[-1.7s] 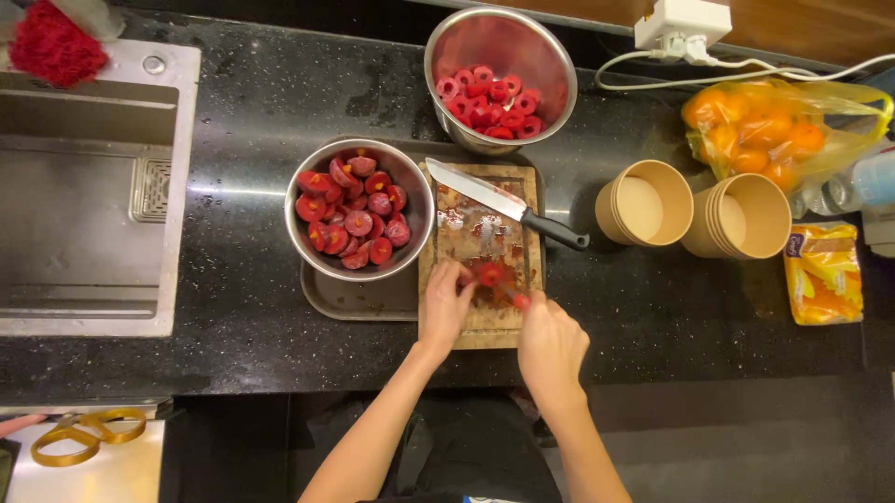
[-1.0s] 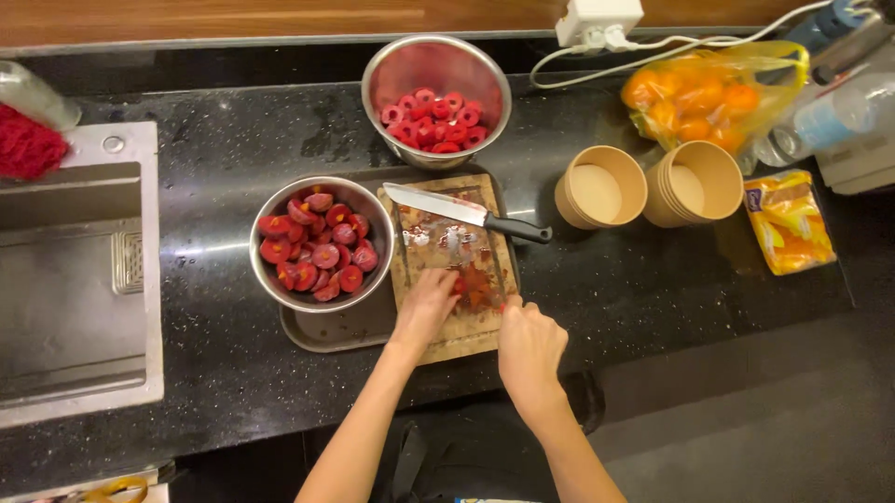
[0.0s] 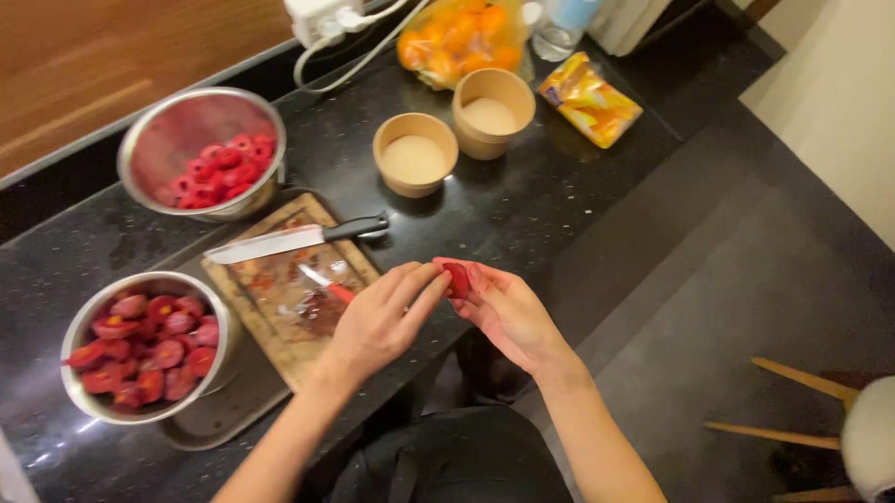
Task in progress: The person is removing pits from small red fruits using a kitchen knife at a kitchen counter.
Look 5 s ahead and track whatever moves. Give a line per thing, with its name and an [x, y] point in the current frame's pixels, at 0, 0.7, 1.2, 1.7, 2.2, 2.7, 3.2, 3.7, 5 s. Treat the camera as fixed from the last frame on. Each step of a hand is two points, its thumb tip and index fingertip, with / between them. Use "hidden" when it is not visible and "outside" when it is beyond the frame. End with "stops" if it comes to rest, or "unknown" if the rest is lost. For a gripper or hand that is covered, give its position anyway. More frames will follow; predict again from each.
small red-handled paring knife: [331, 286] [331, 286] [331, 286] [331, 286] [331, 286] [331, 286] [331, 286] [331, 286] [374, 294]
red plum half: [454, 278] [629, 282] [664, 280] [673, 287] [661, 303] [654, 314] [646, 286] [322, 274] [277, 272]
red plum half: hidden hidden hidden hidden hidden hidden hidden [250, 397] [310, 302]
left hand: [428, 303]/[439, 271] [611, 294]/[608, 282] [636, 280]/[628, 285] [643, 295]/[636, 283] [651, 315]/[642, 303] [607, 306]/[610, 309] [547, 332]/[532, 322] [264, 392]/[251, 386] [301, 302]/[296, 295]
right hand: [475, 268]/[440, 265] [631, 271]/[598, 252] [656, 289]/[653, 251] [682, 288]/[647, 262] [646, 315]/[640, 279] [662, 328]/[670, 325] [632, 305]/[645, 258] [322, 292]/[321, 267] [395, 290]/[399, 280]

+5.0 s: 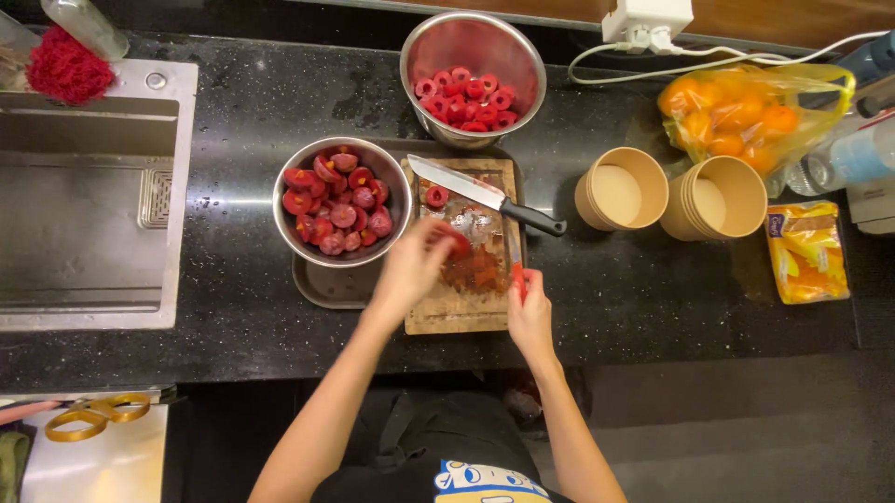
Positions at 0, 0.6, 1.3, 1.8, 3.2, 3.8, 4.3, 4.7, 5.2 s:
small red-handled paring knife: [519, 277] [507, 280] [488, 267] stops
red plum half: [456, 245] [469, 253] stops
left hand: [451, 240]/[449, 231] [473, 269]/[465, 239] [471, 271]/[468, 242] [474, 269]/[466, 242] [477, 274]/[471, 247] [480, 275]/[472, 242] [483, 271]/[474, 247] [486, 270]/[467, 245] [478, 271]/[475, 246]
right hand: [516, 280]/[521, 273] [506, 280]/[509, 272] [499, 282]/[500, 264] [496, 276]/[499, 283] stops

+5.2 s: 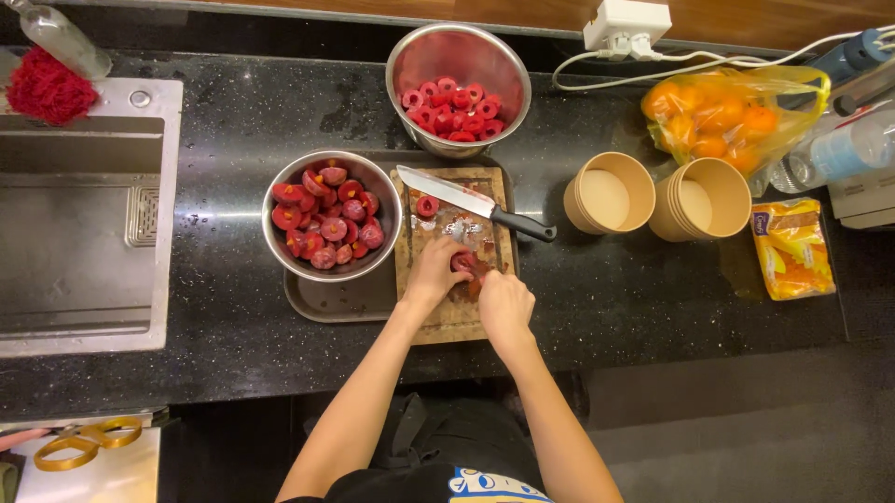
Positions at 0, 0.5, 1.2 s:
right hand: [486, 280]/[491, 287] [486, 280]/[495, 289] [493, 264]/[491, 257]

